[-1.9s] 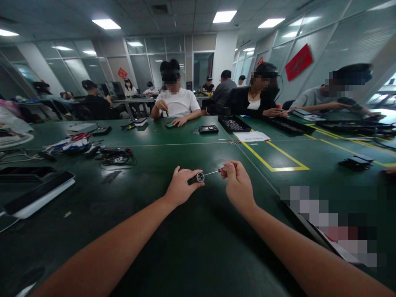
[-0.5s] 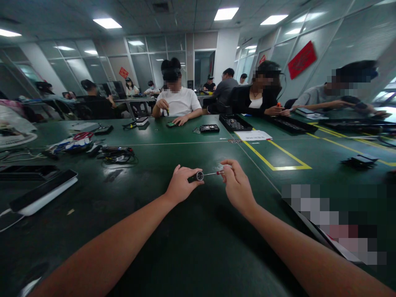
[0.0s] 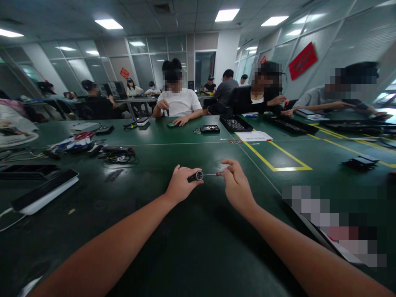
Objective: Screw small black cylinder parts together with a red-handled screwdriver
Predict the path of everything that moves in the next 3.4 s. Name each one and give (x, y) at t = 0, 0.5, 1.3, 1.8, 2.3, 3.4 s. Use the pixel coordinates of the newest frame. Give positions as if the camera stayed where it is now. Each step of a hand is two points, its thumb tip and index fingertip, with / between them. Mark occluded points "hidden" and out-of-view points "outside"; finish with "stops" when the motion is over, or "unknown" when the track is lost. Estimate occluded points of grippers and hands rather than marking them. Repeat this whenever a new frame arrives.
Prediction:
small black cylinder with silver rim: (196, 176) (197, 176) (198, 177) (197, 175) (198, 177) (209, 181)
red-handled screwdriver: (218, 174) (218, 171) (220, 170) (218, 173) (220, 170) (230, 168)
left hand: (202, 181)/(202, 171) (202, 181)/(202, 171) (204, 182)/(204, 170) (203, 181)/(202, 170) (203, 181)/(204, 171) (215, 185)/(212, 181)
right hand: (225, 169)/(221, 163) (222, 168)/(221, 168) (228, 162)/(224, 167) (226, 169)/(221, 168) (229, 162)/(224, 168) (240, 171)/(235, 166)

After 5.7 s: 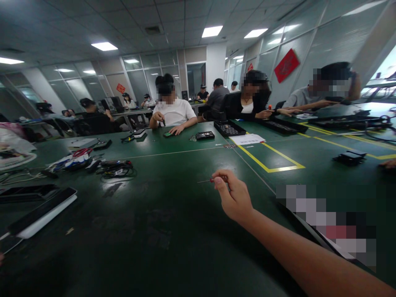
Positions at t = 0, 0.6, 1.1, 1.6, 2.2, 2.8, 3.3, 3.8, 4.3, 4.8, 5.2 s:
small black cylinder with silver rim: hidden hidden hidden (62, 215) (178, 180) (188, 184) (191, 186) stops
right hand: (216, 178)/(212, 178) (215, 179)/(212, 179) (214, 179)/(211, 179) (208, 182)/(205, 178) (205, 183)/(205, 181) (213, 179)/(211, 177) (210, 180)/(209, 176) (212, 179)/(210, 176) (211, 181)/(206, 181) (210, 180)/(207, 184) (213, 178)/(210, 179)

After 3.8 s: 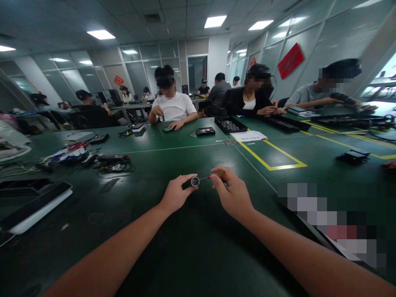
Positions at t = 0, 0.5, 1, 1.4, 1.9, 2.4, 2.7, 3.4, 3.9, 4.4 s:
red-handled screwdriver: (210, 177) (208, 182) (208, 182) (210, 179) (210, 175) (217, 173) (213, 176) (213, 174) (212, 174) (217, 174)
right hand: (213, 177)/(211, 173) (211, 178)/(206, 178) (211, 178)/(208, 182) (214, 175)/(210, 176) (217, 170)/(215, 173) (224, 166)/(220, 171) (217, 172)/(214, 173) (218, 169)/(215, 171) (218, 170)/(214, 171) (223, 166)/(220, 172)

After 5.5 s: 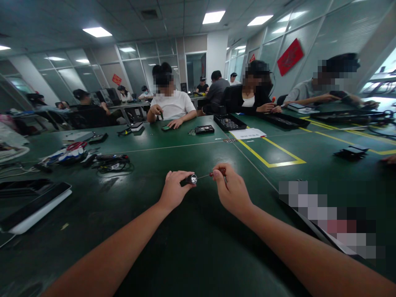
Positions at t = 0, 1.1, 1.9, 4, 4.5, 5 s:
small black cylinder with silver rim: (190, 180) (187, 173) (199, 191) hidden hidden (71, 208)
red-handled screwdriver: (211, 174) (212, 174) (211, 168) (206, 168) stops
left hand: (194, 184)/(195, 174) (191, 177)/(188, 167) (201, 194)/(203, 188) unknown
right hand: (215, 171)/(213, 173) (214, 171)/(212, 167) (213, 174)/(209, 167) (210, 176)/(205, 170) (209, 176)/(205, 170) (207, 177)/(202, 170)

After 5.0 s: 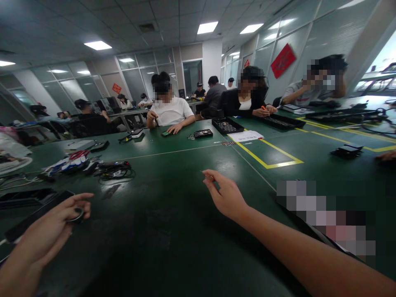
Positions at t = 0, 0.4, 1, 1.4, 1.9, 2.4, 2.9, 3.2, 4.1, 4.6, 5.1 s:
small black cylinder with silver rim: (76, 215) (173, 180) (186, 185) (189, 187) (188, 188) (189, 189) (189, 188) (188, 187) (189, 189) (188, 187) (187, 186)
red-handled screwdriver: (204, 173) (203, 177) (202, 182) (204, 181) (200, 187) (204, 186) (205, 186) (205, 187) (208, 180) (211, 180) (214, 177)
left hand: (91, 207)/(103, 194) (179, 190)/(182, 172) (191, 189)/(192, 178) (194, 191)/(195, 179) (194, 192)/(195, 182) (196, 194)/(197, 183) (195, 193)/(196, 182) (194, 192)/(195, 181) (194, 193)/(196, 182) (193, 192)/(194, 181) (192, 190)/(192, 180)
right hand: (207, 181)/(202, 174) (200, 187)/(207, 187) (206, 183)/(204, 178) (207, 180)/(206, 176) (204, 191)/(199, 190) (209, 183)/(202, 180) (210, 181)/(206, 179) (208, 181)/(205, 181) (213, 171)/(210, 177) (215, 170)/(213, 177) (220, 168)/(217, 174)

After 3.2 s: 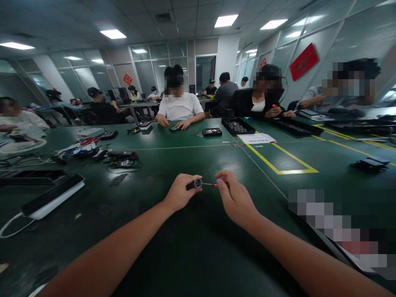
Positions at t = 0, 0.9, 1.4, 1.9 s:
red-handled screwdriver: (214, 185) (218, 178) (221, 179) (224, 177)
right hand: (218, 180)/(215, 179) (224, 170)/(220, 176) (227, 169)/(222, 176) (232, 168)/(227, 174)

